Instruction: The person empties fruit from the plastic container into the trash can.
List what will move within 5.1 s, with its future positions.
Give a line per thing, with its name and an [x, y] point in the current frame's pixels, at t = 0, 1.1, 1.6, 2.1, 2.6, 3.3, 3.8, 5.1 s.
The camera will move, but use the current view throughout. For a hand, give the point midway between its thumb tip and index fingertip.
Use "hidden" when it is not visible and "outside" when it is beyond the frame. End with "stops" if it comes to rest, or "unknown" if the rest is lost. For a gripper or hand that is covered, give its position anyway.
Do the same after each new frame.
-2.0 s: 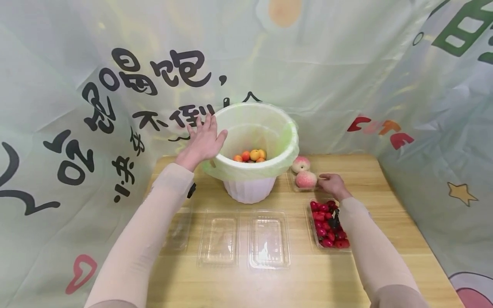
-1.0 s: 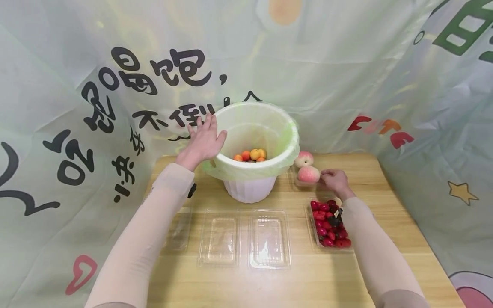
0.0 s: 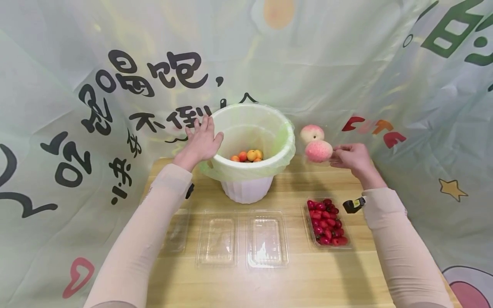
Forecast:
small clear plastic tray: [316, 147] [302, 112] [278, 103] [264, 97] [262, 96] [259, 93] stops
pink peach: [312, 135] [298, 101] [274, 92] [258, 89] [255, 88] stops
pink and cream peach: [318, 151] [306, 120] [281, 114] [269, 114] [265, 114] stops
right hand: [338, 149] [325, 115] [301, 112] [291, 107] [287, 105] [286, 101] stops

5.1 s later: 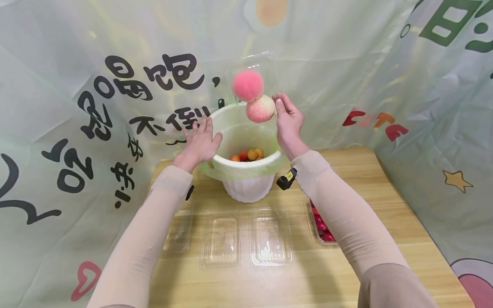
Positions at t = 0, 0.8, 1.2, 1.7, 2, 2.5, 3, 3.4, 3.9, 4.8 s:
small clear plastic tray: [255, 88] [254, 90] [253, 90] [252, 90] [252, 88] [251, 88] [251, 89] [252, 90] [253, 90] [309, 86]
pink peach: [248, 86] [246, 89] [245, 89] [245, 91] [245, 88] [241, 92] [240, 97] [232, 134] hidden hidden
pink and cream peach: [260, 109] [259, 111] [259, 112] [258, 112] [258, 109] [257, 110] [258, 111] [258, 127] [253, 156] [253, 156]
right hand: [281, 95] [279, 95] [278, 96] [276, 95] [276, 94] [275, 91] [275, 90] [277, 88] [279, 89] [329, 98]

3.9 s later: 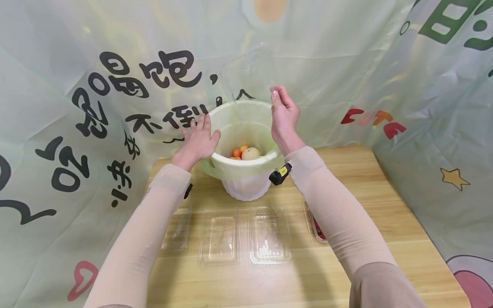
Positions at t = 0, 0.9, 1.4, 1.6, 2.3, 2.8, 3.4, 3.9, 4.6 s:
small clear plastic tray: [251, 87] [308, 84] [314, 110] [315, 118] [311, 151] [302, 165] [301, 169] stops
right hand: [278, 87] [327, 96] [341, 119] [339, 127] [330, 156] [324, 165] [324, 169] [323, 169] [330, 168]

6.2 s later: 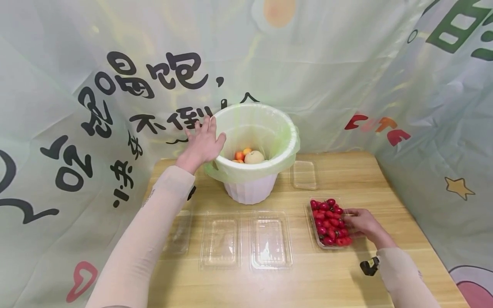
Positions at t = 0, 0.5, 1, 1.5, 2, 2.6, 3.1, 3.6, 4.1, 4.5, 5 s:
clear plastic berry container: [330, 224] [330, 224] [331, 224] [335, 214] [341, 182] [333, 150] [316, 130] [290, 114] [273, 109] [266, 106] [262, 106]
bunch of small red fruits: [330, 223] [330, 223] [331, 223] [335, 213] [340, 181] [332, 148] [315, 128] [289, 114] [272, 109] [265, 108] [261, 108]
right hand: [350, 216] [348, 218] [348, 222] [356, 212] [361, 181] [355, 149] [337, 130] [312, 118] [294, 111] [287, 108] [283, 107]

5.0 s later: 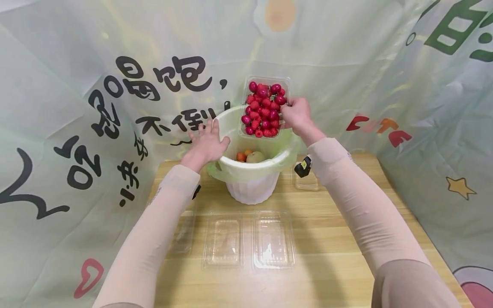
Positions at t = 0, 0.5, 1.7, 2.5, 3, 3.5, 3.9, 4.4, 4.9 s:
bunch of small red fruits: [263, 110] [260, 110] [261, 108] [259, 107] [260, 111] [260, 119] [260, 121] [259, 119] [258, 124]
right hand: [285, 109] [284, 108] [285, 96] [284, 94] [285, 93] [284, 91] stops

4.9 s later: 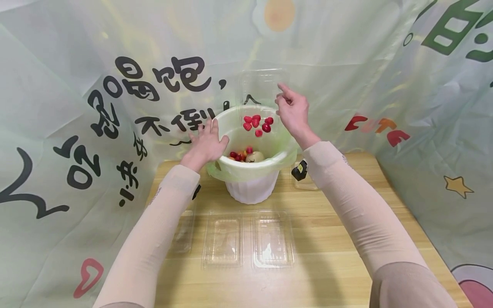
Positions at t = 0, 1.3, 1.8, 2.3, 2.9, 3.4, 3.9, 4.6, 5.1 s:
clear plastic berry container: [260, 100] [261, 100] [261, 99] [260, 98] [261, 98] [262, 99] [272, 96] [327, 91] [333, 119]
bunch of small red fruits: [257, 124] [238, 157] stops
right hand: [283, 88] [284, 87] [284, 84] [283, 82] [284, 81] [285, 81] [295, 82] [344, 89] [357, 109]

